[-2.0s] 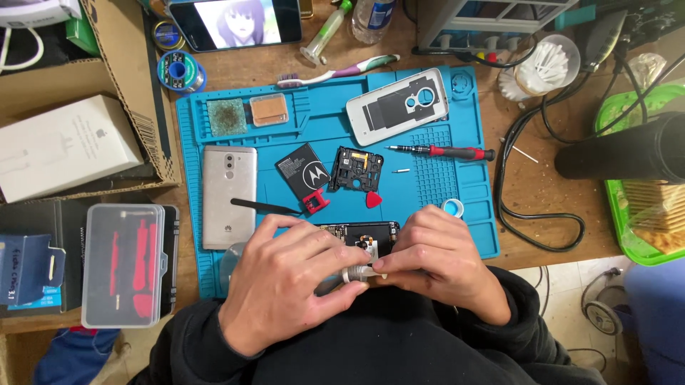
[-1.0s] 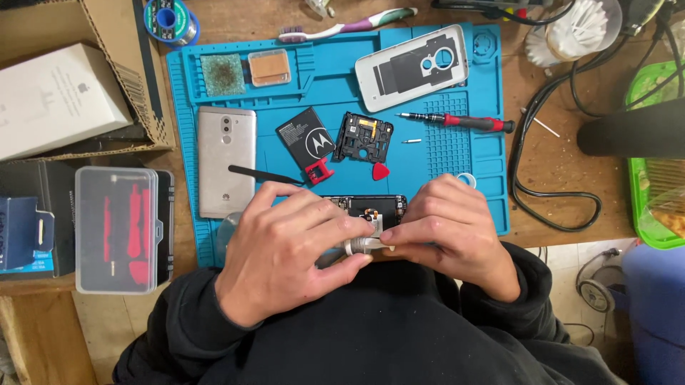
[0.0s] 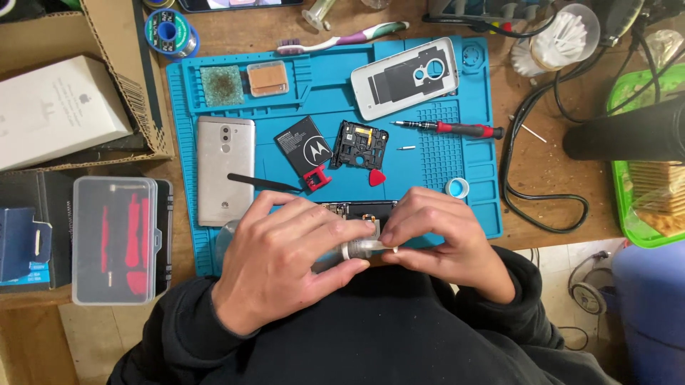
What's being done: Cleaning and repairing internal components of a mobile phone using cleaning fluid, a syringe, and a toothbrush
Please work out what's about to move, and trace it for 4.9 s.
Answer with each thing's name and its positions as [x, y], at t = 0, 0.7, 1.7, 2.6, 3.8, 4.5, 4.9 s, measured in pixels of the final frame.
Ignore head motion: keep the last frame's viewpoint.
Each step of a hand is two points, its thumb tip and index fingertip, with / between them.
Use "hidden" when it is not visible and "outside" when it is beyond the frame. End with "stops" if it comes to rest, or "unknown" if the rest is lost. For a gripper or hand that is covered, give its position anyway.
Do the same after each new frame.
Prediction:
clear plastic alcohol bottle: [280, 250] [276, 262] [265, 270] [268, 250] [319, 230] [312, 239] [315, 223]
syringe with green needle hub: [371, 247] [516, 177] [410, 111] [372, 127] stops
small white bottle cap: [457, 188] [457, 188] [457, 188] [454, 190] [365, 206] [333, 233] [352, 189]
left hand: [364, 254]/[368, 231] [316, 272]/[303, 226] [288, 306]/[277, 237] [309, 289]/[259, 216] [349, 271]/[328, 187] [341, 286]/[330, 186] [350, 260]/[332, 170]
right hand: [384, 258]/[387, 242] [569, 182]/[585, 170] [437, 118]/[438, 112] [435, 195]/[468, 177] [374, 206]/[353, 181] [367, 225]/[317, 217] [334, 214]/[391, 172]

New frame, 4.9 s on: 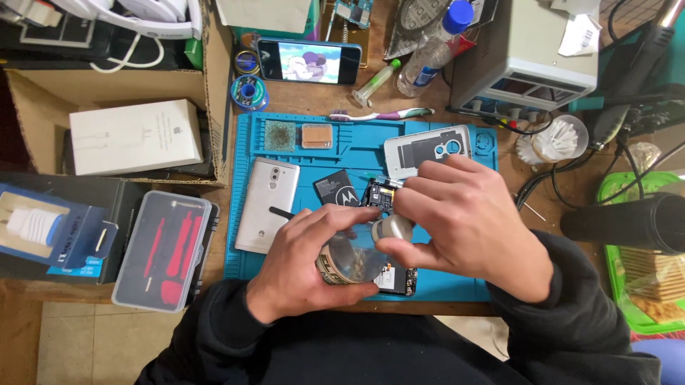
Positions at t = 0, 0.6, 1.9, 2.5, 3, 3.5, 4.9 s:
clear plastic alcohol bottle: [354, 255] [352, 249] [365, 260] [364, 257] [368, 256] [370, 252] hidden
small white bottle cap: [396, 228] [391, 229] [410, 243] [407, 245] [410, 247] [409, 239] hidden
left hand: [379, 290]/[374, 213] [376, 282]/[370, 208] [394, 285]/[387, 220] [390, 290]/[385, 215] [396, 281]/[387, 212] [399, 273]/[384, 211] [348, 260]/[330, 217]
right hand: [377, 247]/[422, 221] [373, 255]/[423, 218] [382, 262]/[443, 240] [402, 279]/[401, 230] [401, 278]/[416, 227] [385, 253]/[430, 230] unknown

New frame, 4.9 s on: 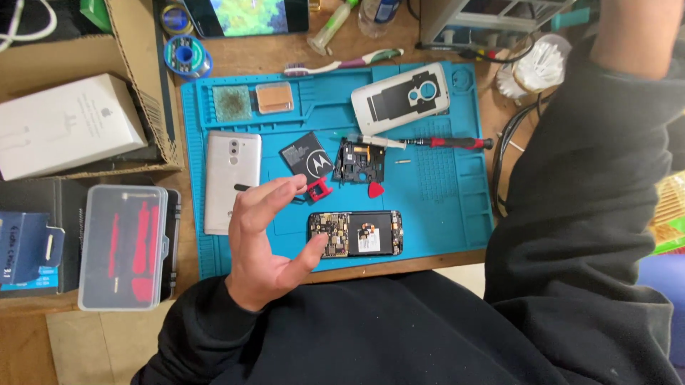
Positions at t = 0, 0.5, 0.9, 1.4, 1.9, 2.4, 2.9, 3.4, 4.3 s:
syringe with green needle hub: [381, 141] [381, 141] [381, 141] [384, 145] [397, 156] [412, 159] [480, 182] [494, 170] [470, 176]
black tweezers: [246, 188] [246, 188] [246, 188] [246, 188] [246, 188] [246, 188] [246, 188] [290, 203] hidden
left hand: [322, 232]/[292, 189] [336, 254]/[321, 201] [334, 264]/[329, 207] [340, 254]/[330, 219] [343, 253]/[326, 211] [340, 255]/[334, 211] [344, 233]/[338, 213] [304, 200]/[290, 204] [349, 237]/[353, 228]

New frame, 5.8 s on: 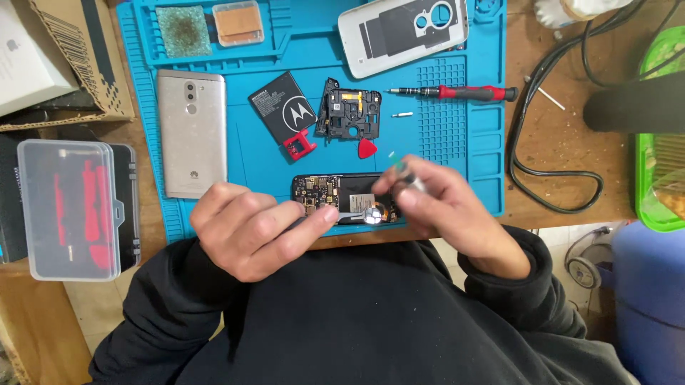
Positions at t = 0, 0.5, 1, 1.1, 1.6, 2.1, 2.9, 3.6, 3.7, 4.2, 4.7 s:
syringe with green needle hub: [411, 182] [413, 179] [416, 171] [417, 171] [409, 177] [390, 186] [402, 160] [448, 189] [443, 191] [436, 186] [447, 181]
black tweezers: [345, 215] [310, 180] [338, 197] [335, 196] [334, 198] [332, 212] [314, 189] [308, 180] [308, 181] [309, 184] [313, 188]
small phone component with orange flex cable: [380, 213] [383, 200] [382, 189] [380, 189] [378, 194] [370, 211] [356, 176] [347, 164] [348, 165] [351, 168] [356, 174]
left hand: [321, 203]/[330, 209] [304, 187]/[306, 176] [327, 206]/[319, 216] [326, 206]/[319, 212] [326, 203]/[318, 213] [322, 218]/[330, 214] [310, 199]/[313, 195] [309, 191]/[310, 187] [309, 190]/[310, 186] [310, 193]/[314, 191] [311, 199]/[315, 193]
right hand: [399, 191]/[379, 194] [391, 190]/[399, 200] [393, 179]/[402, 187] [394, 179]/[403, 188] [384, 183]/[399, 190] [371, 197]/[385, 200] [413, 173]/[409, 153] [473, 191]/[481, 186] [466, 190]/[482, 186] [457, 186]/[474, 181] [471, 179]/[489, 177]

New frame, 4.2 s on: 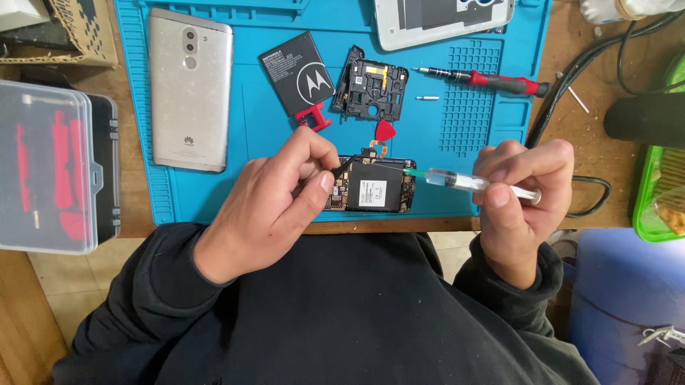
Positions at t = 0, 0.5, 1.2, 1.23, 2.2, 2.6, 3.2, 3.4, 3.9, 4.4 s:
syringe with green needle hub: [473, 184] [491, 180] [488, 183] [486, 183] [488, 181] [511, 157] [486, 166] [478, 169] stops
black tweezers: [339, 170] [342, 175] [342, 177] [342, 177] [340, 175] [332, 170] [314, 157] [308, 157] [305, 154] [302, 160]
small phone component with orange flex cable: [372, 152] [377, 159] [378, 161] [378, 161] [376, 160] [365, 152] [348, 139] [344, 139] [341, 136] [339, 142]
left hand: [330, 177]/[330, 174] [329, 183]/[331, 176] [329, 186]/[331, 176] [330, 186]/[331, 177] [329, 183]/[330, 176] [322, 176]/[323, 173] [304, 166]/[305, 163] [297, 166]/[299, 164] stops
right hand: [495, 186]/[508, 181] [513, 181]/[528, 179] [511, 183]/[528, 181] [509, 183]/[525, 180] [511, 180]/[530, 179] [516, 166]/[548, 168] [431, 124]/[459, 112] [383, 12]/outside outside outside

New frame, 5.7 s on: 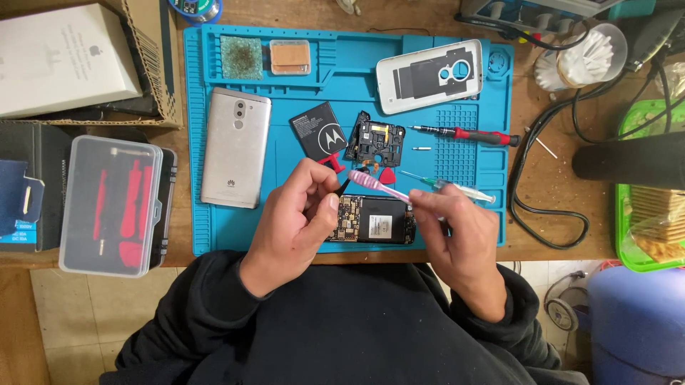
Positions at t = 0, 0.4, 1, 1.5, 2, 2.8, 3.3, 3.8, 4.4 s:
black tweezers: [341, 188] [341, 187] [345, 188] [339, 220] [339, 221] [351, 190] stops
small phone component with orange flex cable: [366, 168] [367, 170] [368, 170] [381, 195] [382, 199] [370, 173] [370, 176] [362, 173] [367, 178]
purple and white toothbrush: [407, 198] [407, 198] [444, 175] [414, 175] [415, 174] [410, 210] [405, 212] stops
left hand: [334, 195]/[336, 192] [332, 196]/[337, 192] [336, 197]/[341, 193] [353, 219]/[358, 213] [359, 214]/[358, 213] [351, 200]/[341, 209] [352, 200]/[340, 210] [349, 199]/[337, 210] [351, 200]/[344, 206]
right hand: [420, 206]/[413, 196] [417, 205]/[412, 197] [437, 190]/[433, 171] [387, 192]/[387, 198] [390, 194]/[394, 202] [423, 223]/[424, 210] [415, 222]/[417, 212] [413, 221]/[412, 209] [409, 223]/[412, 214]

